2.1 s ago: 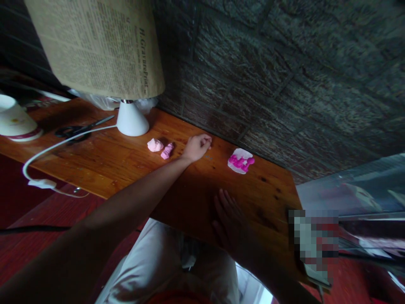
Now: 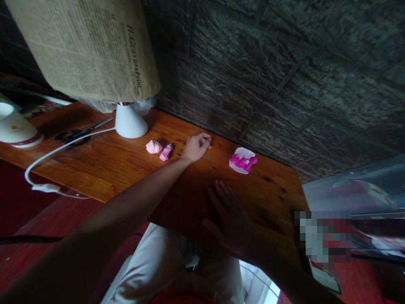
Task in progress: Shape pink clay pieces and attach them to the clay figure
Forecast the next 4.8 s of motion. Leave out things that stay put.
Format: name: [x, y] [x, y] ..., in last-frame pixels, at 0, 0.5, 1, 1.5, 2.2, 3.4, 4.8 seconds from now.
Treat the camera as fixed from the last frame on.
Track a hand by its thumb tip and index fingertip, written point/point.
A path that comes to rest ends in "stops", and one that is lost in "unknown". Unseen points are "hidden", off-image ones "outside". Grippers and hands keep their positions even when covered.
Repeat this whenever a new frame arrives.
right hand: [203, 220]/[206, 190] [228, 202]/[218, 187] [221, 207]/[213, 191] [209, 218]/[208, 197] [215, 202]/[216, 183] [228, 207]/[219, 190] [207, 213]/[205, 193]

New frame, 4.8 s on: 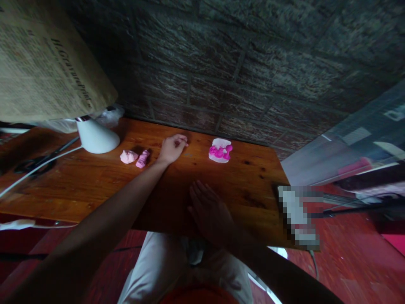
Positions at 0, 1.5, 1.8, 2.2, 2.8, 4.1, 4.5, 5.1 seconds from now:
pink clay ball: hidden hidden hidden hidden hidden [217, 194] [218, 198] [223, 209]
right hand: [192, 209]/[189, 190] [183, 201]/[191, 174] [192, 209]/[197, 180] [189, 209]/[193, 178] [183, 214]/[183, 178] [224, 205]/[223, 179] [216, 205]/[212, 191] [212, 219]/[213, 201]

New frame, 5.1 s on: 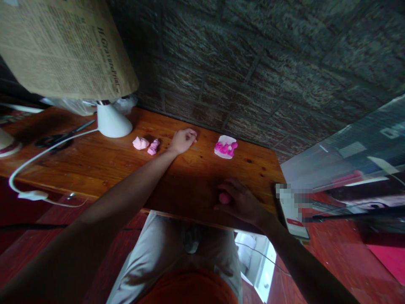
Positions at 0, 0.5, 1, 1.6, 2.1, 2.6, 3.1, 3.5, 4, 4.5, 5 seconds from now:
pink clay ball: [225, 198] [229, 192] hidden hidden hidden hidden hidden hidden hidden [222, 181] [226, 197]
right hand: [214, 206]/[216, 190] [231, 197]/[225, 185] [219, 189]/[210, 185] [205, 191]/[198, 175] [219, 191]/[212, 174] [185, 193]/[185, 166] [198, 212]/[200, 179] [177, 179]/[185, 152] [200, 219]/[206, 182] [222, 162]/[213, 153] [222, 201]/[220, 180]

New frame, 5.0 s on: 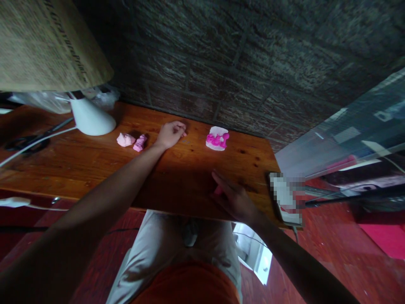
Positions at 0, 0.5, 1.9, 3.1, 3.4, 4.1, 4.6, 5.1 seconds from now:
right hand: [215, 194]/[211, 173] [210, 189]/[199, 181] [206, 193]/[203, 171] [214, 201]/[209, 182] [187, 183]/[190, 161] [194, 196]/[189, 176] [202, 211]/[200, 185] [207, 175]/[204, 161]

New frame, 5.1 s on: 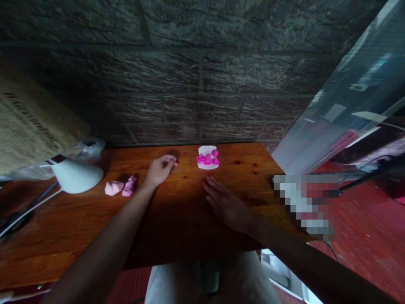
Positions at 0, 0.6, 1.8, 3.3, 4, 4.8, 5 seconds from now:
right hand: [205, 202]/[199, 187] [185, 199]/[184, 185] [186, 281]/[175, 236] [191, 251]/[182, 220] [163, 266]/[159, 229] [196, 239]/[184, 216] [168, 235]/[172, 202]

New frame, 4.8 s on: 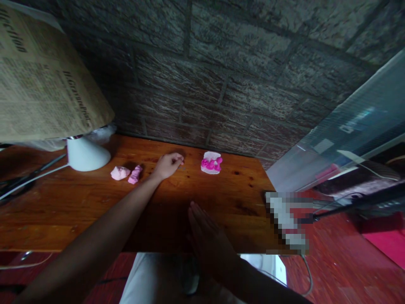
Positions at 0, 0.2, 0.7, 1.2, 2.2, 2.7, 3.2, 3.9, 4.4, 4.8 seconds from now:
right hand: [192, 234]/[185, 212] [167, 226]/[175, 197] [183, 251]/[182, 217] [180, 236]/[174, 211] [171, 212]/[178, 186] [183, 216]/[187, 190] [187, 243]/[186, 207] [186, 225]/[188, 195] [201, 229]/[201, 193] [211, 210]/[202, 194]

